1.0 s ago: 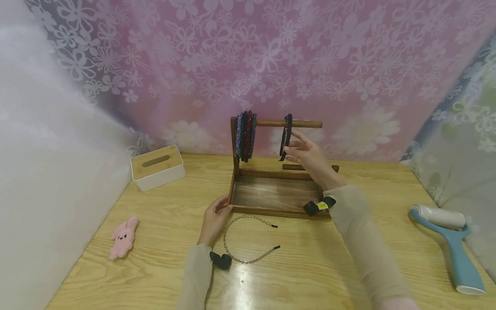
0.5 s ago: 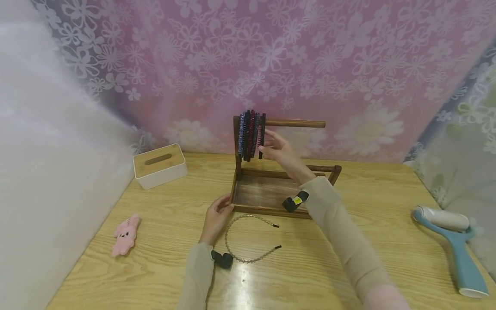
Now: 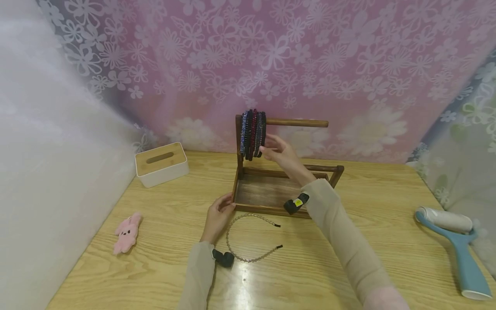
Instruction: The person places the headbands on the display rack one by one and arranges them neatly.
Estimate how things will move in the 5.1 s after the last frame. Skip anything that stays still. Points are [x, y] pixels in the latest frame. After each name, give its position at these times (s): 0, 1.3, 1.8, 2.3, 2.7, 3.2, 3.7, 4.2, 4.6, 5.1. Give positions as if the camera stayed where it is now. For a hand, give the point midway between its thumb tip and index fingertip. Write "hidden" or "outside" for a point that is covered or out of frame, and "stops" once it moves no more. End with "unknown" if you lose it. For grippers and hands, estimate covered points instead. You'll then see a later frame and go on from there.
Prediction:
thin pale pink beaded headband: [251, 238] [251, 238] [250, 237] [260, 245] [277, 241] [319, 234] [356, 210] [360, 174] [356, 151] [344, 133]
right hand: [268, 141] [247, 236] [244, 259] [256, 268] [272, 257] [318, 234] [360, 209] [370, 175] [362, 157] [349, 142]

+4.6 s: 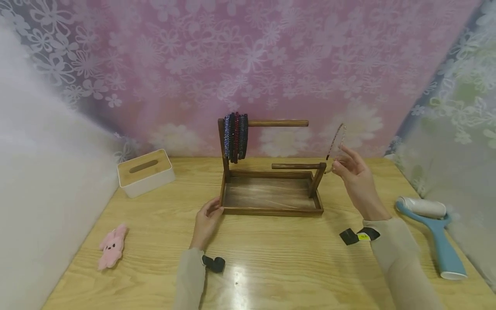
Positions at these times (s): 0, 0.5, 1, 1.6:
thin pale pink beaded headband: [336, 147] [324, 131] [288, 133] hidden
right hand: [341, 153] [328, 140] [293, 137] unknown

